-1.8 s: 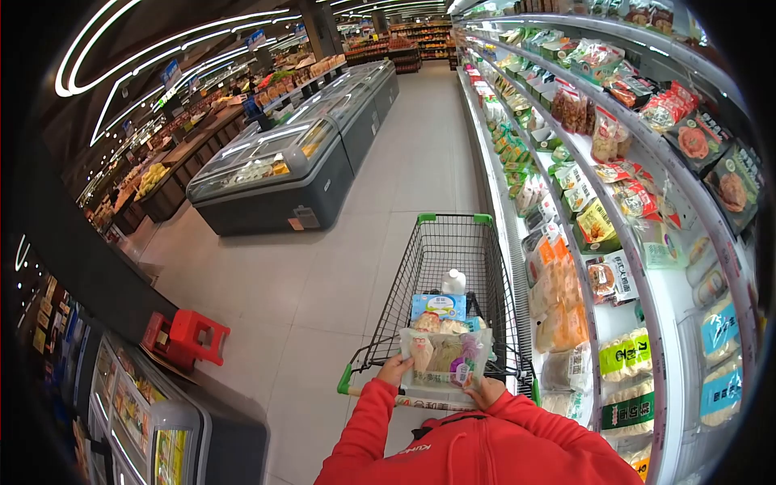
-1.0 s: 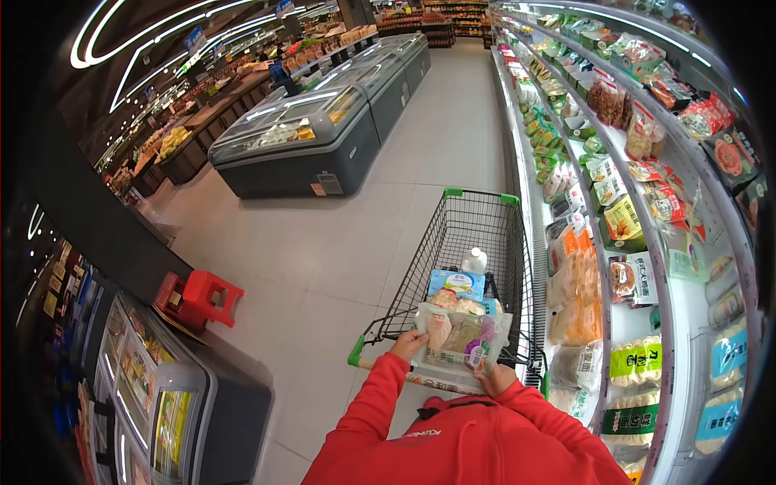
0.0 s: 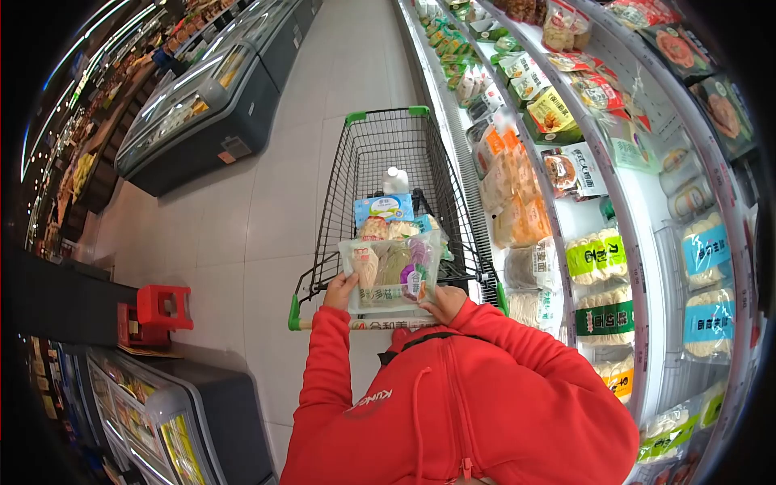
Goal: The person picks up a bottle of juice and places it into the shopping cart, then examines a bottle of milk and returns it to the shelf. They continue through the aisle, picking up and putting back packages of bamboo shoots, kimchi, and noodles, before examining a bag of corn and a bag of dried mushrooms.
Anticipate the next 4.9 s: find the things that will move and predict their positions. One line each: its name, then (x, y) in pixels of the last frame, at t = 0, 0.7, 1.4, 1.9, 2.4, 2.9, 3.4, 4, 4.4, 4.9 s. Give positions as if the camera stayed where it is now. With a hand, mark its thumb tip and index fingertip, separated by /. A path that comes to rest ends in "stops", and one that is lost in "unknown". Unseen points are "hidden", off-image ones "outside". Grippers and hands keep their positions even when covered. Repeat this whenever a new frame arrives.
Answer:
clear pale-green pack of noodles: (389, 269) (392, 280) (535, 192) (631, 164) (641, 182) stops
black wire shopping cart with green corners: (392, 209) (392, 209) (392, 209) (392, 209) (392, 209) (391, 195) (388, 193) (390, 177) (390, 152) (383, 126)
left hand: (354, 275)/(360, 270) (355, 277)/(362, 272) (526, 180)/(532, 177) (637, 196)/(638, 188) (580, 189)/(584, 183) (319, 280)/(316, 276) (350, 288)/(337, 278) (347, 255)/(339, 247) (348, 217)/(340, 213) (349, 170)/(337, 170)
right hand: (423, 306)/(426, 286) (426, 294)/(423, 292) (621, 248)/(623, 232) (689, 177)/(695, 180) (632, 193)/(636, 197) (440, 296)/(446, 269) (438, 282)/(447, 267) (434, 242)/(447, 238) (437, 204)/(439, 202) (428, 156)/(430, 154)

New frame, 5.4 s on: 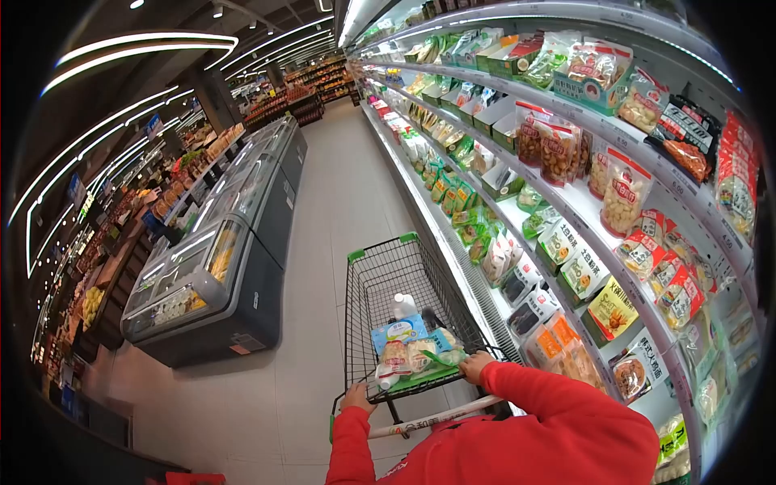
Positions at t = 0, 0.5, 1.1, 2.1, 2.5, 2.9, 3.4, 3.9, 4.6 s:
black wire shopping cart with green corners: (403, 318) (383, 287) (374, 252) (366, 212) (368, 203) (374, 201) stops
left hand: (378, 403)/(368, 385) (360, 362)/(362, 355) (352, 318)/(353, 314) (348, 250)/(342, 251) (339, 227)/(343, 232) (346, 226)/(348, 232) (344, 221)/(347, 228) (350, 223)/(350, 230) (352, 219)/(352, 226)
right hand: (465, 374)/(466, 371) (445, 333)/(446, 329) (423, 289)/(426, 287) (397, 232)/(398, 229) (396, 222)/(393, 213) (409, 201)/(407, 199) (411, 201)/(412, 203) stops

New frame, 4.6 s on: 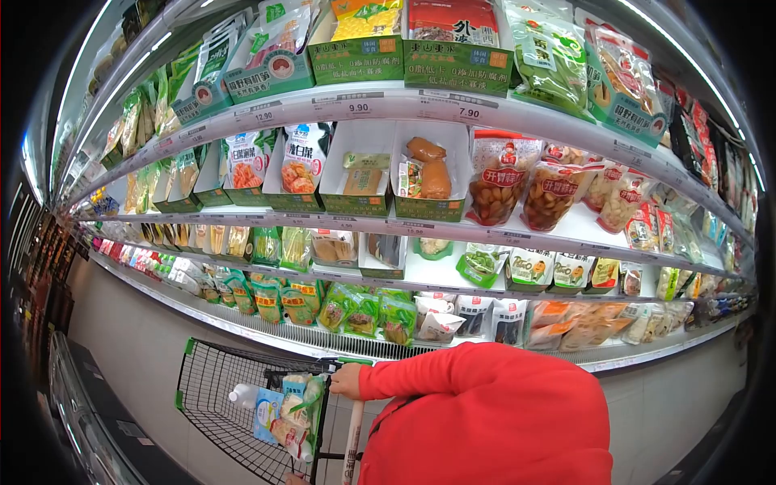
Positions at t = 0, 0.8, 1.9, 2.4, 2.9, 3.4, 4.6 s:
white bag of two corn cobs: (335, 246) (335, 246) (328, 246) (315, 266) (280, 394) (276, 454) (251, 427)
left hand: (283, 466)/(294, 470) (284, 474)/(287, 474) (294, 326)/(284, 322) (315, 273)/(305, 264) (278, 398)/(270, 385) (272, 458)/(278, 448) (244, 441)/(239, 435)
right hand: (342, 391)/(340, 390) (343, 391)/(340, 389) (333, 245)/(338, 232) (333, 263)/(328, 258) (263, 385)/(261, 381) (303, 455)/(299, 449) (274, 427)/(266, 419)

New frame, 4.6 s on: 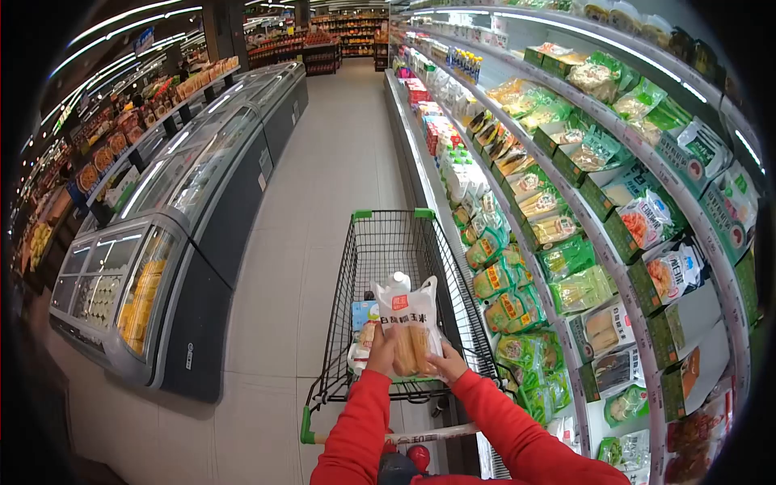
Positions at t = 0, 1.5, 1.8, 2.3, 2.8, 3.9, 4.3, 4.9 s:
white bag of two corn cobs: (409, 327) (433, 327) (429, 332) (432, 355) (433, 372) (449, 363) (447, 363) (455, 353)
left hand: (394, 327)/(392, 317) (398, 330)/(405, 326) (397, 331)/(408, 329) (400, 350)/(407, 351) (402, 364)/(408, 366) (425, 389)/(422, 366) (426, 386)/(420, 363) (433, 371)/(424, 350)
right hand: (427, 356)/(425, 341) (450, 345)/(440, 347) (450, 349)/(439, 353) (447, 360)/(436, 356) (451, 370)/(437, 371) (471, 364)/(448, 363) (466, 366)/(446, 365) (466, 368)/(458, 359)

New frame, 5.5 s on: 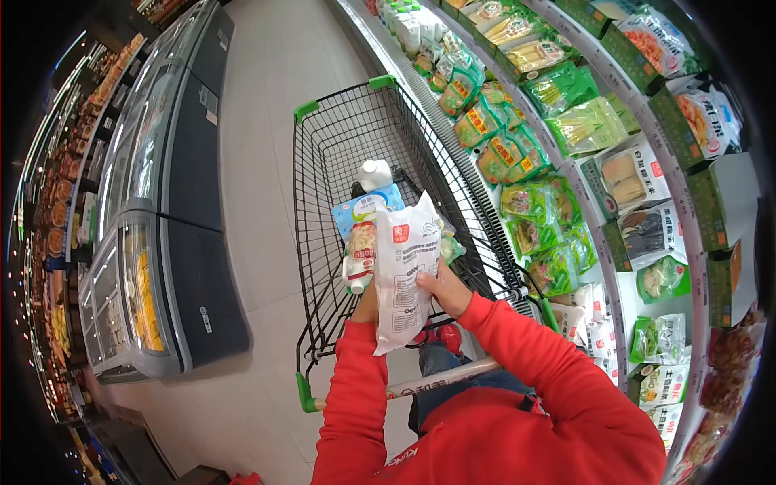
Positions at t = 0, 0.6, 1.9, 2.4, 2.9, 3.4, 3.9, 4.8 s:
white bag of two corn cobs: (405, 272) (409, 257) (396, 261) (394, 265) (392, 263) (405, 264) (407, 262) (375, 290)
left hand: (392, 271)/(401, 258) (388, 264)/(388, 248) (356, 258)/(371, 247) (352, 260)/(372, 247) (347, 263)/(368, 245) (360, 262)/(378, 242) (377, 267)/(379, 244) (362, 268)/(395, 264)
right hand: (418, 274)/(415, 249) (437, 251)/(439, 226) (435, 258)/(420, 263) (434, 258)/(413, 259) (430, 259)/(414, 253) (438, 251)/(420, 256) (444, 251)/(427, 257) (426, 270)/(419, 252)

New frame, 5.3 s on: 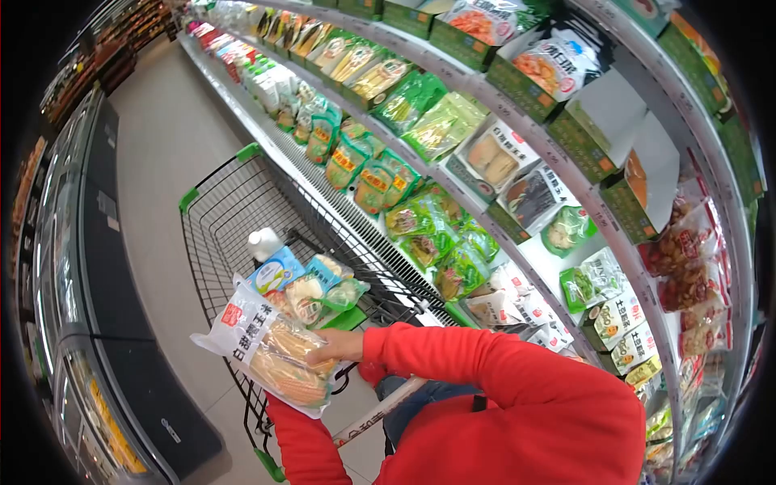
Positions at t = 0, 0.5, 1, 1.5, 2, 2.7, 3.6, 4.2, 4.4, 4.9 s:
black wire shopping cart with green corners: (279, 273) (279, 273) (279, 273) (279, 273) (279, 273) (279, 273) (279, 273) (279, 273) (279, 273) (252, 294)
white bag of two corn cobs: (269, 348) (289, 287) (307, 300) (441, 263) (491, 210) (481, 145) (488, 155) (485, 151) (488, 155) hidden
left hand: (247, 336)/(275, 310) (273, 322)/(282, 315) (325, 337)/(310, 315) (356, 347)/(346, 320) (435, 251)/(425, 215) (477, 144)/(470, 133) (427, 159)/(430, 149) (260, 346)/(259, 337) (271, 365)/(268, 360) (274, 398)/(259, 393)
right hand: (307, 360)/(292, 344) (308, 315)/(311, 297) (340, 343)/(346, 300) (432, 289)/(445, 260) (478, 242)/(485, 216) (496, 169)/(508, 156) (487, 158)/(511, 146) (478, 165)/(493, 164) (446, 170)/(466, 155) (272, 387)/(251, 369)

